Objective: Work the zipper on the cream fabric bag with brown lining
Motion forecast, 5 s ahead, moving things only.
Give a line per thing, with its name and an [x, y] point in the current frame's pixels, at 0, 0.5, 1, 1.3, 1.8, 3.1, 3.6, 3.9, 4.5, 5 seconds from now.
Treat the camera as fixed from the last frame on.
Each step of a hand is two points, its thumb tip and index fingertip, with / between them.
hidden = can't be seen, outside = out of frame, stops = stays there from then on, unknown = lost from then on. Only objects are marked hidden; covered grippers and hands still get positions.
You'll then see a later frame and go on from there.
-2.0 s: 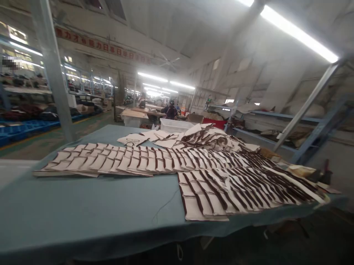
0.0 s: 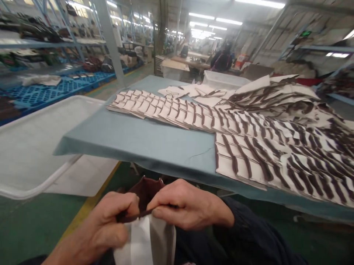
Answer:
cream fabric bag with brown lining: [147, 228] [129, 220] [115, 220] [116, 227] [111, 249] [108, 254] [109, 253] [109, 257] stops
left hand: [127, 254]/[114, 224] [116, 251]/outside unknown
right hand: [149, 216]/[142, 220] outside/[137, 252] [131, 203]/[136, 199] [112, 205]/[121, 202] [109, 217]/[129, 205] [117, 209]/[125, 211] [117, 215]/[126, 210] [113, 216]/[122, 214] [119, 207]/[120, 213] [123, 202]/[126, 214]

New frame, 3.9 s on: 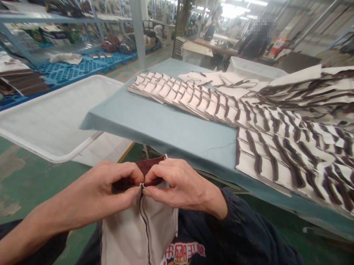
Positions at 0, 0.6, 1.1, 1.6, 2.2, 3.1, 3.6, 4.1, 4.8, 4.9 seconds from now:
cream fabric bag with brown lining: [138, 225] [138, 222] [135, 222] [143, 218] [138, 225] [136, 226] [134, 228] [137, 234] [131, 238] [130, 238]
left hand: [135, 186]/[133, 197] [135, 183]/[132, 198] [142, 184]/[137, 196] [131, 216]/[129, 227] [135, 198]/[125, 215] [134, 190]/[121, 206] [129, 192]/[133, 201] [128, 195]/[128, 204] [126, 199]/[132, 216] [126, 199]/[132, 216]
right hand: [141, 190]/[148, 189] [145, 183]/[145, 188] [148, 179]/[150, 190] [175, 153]/[170, 155] [145, 196]/[144, 197] [141, 192]/[146, 195] [133, 197]/[140, 197] [138, 198]/[143, 201] [135, 205]/[144, 208] [135, 204]/[144, 208]

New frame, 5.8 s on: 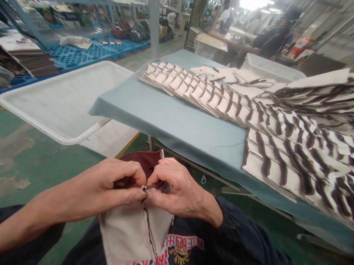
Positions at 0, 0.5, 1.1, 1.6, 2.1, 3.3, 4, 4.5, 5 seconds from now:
cream fabric bag with brown lining: [137, 221] [139, 216] [147, 217] [156, 217] [158, 214] [152, 219] [157, 214] [146, 209] [151, 211]
left hand: [139, 188]/[129, 198] [137, 178]/[136, 191] [126, 176]/[136, 194] [125, 177]/[149, 190] [141, 182]/[145, 192] [152, 176]/[139, 194] [154, 179]/[131, 192] [128, 183]/[108, 199] [136, 178]/[137, 180]
right hand: [142, 191]/[150, 194] [145, 184]/[151, 189] [148, 182]/[148, 187] [154, 191]/[159, 189] [162, 189]/[160, 196] [142, 196]/[166, 191] [148, 190]/[166, 189] [171, 179]/[177, 175] [167, 193]/[181, 189]

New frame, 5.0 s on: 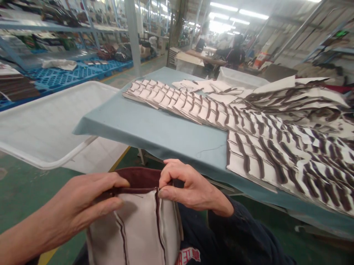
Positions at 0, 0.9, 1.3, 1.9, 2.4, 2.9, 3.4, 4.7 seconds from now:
cream fabric bag with brown lining: [136, 222] [155, 220] [155, 222] [151, 226] [149, 225] [148, 221] [141, 225] [156, 215]
left hand: [120, 192]/[123, 194] [142, 190]/[144, 197] [139, 188]/[144, 198] [132, 184]/[136, 192] [131, 193]/[125, 205] [137, 187]/[130, 196] [138, 190]/[132, 198] [150, 186]/[145, 197]
right hand: [147, 200]/[164, 196] [149, 194]/[155, 195] [149, 193]/[155, 196] [142, 192]/[148, 193] [130, 196]/[147, 197] [140, 187]/[144, 190] [144, 185]/[146, 188] [151, 183]/[150, 188]

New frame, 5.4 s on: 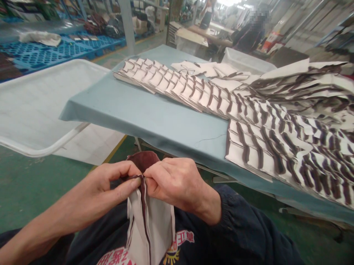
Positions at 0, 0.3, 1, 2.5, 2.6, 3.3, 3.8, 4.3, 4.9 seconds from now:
cream fabric bag with brown lining: [149, 212] [147, 216] [143, 217] [143, 216] [143, 216] [146, 213] [144, 211] [134, 214] [125, 212]
left hand: [144, 180]/[135, 194] [143, 189]/[127, 201] [129, 181]/[127, 190] [131, 178]/[130, 186] [130, 178]/[132, 186] [121, 184]/[144, 180] [128, 182]/[140, 174] [126, 175]/[137, 179] [129, 180]/[125, 193]
right hand: [147, 173]/[149, 184] [151, 170]/[145, 178] [141, 176]/[137, 176] [139, 186]/[142, 184] [139, 184]/[142, 184] [140, 183]/[147, 182] [150, 184]/[151, 186] [139, 188]/[145, 185] [142, 180]/[138, 189]

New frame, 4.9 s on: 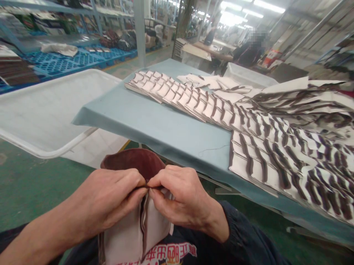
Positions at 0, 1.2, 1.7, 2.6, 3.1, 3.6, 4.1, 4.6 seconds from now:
cream fabric bag with brown lining: [136, 217] [141, 218] [140, 218] [150, 217] [146, 215] [145, 215] [145, 219] [143, 218]
left hand: [140, 186]/[135, 198] [136, 190]/[133, 204] [129, 187]/[107, 210] [144, 191]/[140, 198] [147, 185]/[134, 203] [148, 178]/[132, 200] [144, 187]/[131, 202] [137, 183]/[133, 197]
right hand: [152, 187]/[148, 196] [133, 204]/[152, 198] [148, 184]/[155, 190] [140, 210]/[159, 196] [128, 229]/[154, 192] [134, 203]/[156, 189] [135, 197]/[151, 191] [145, 184]/[143, 188]

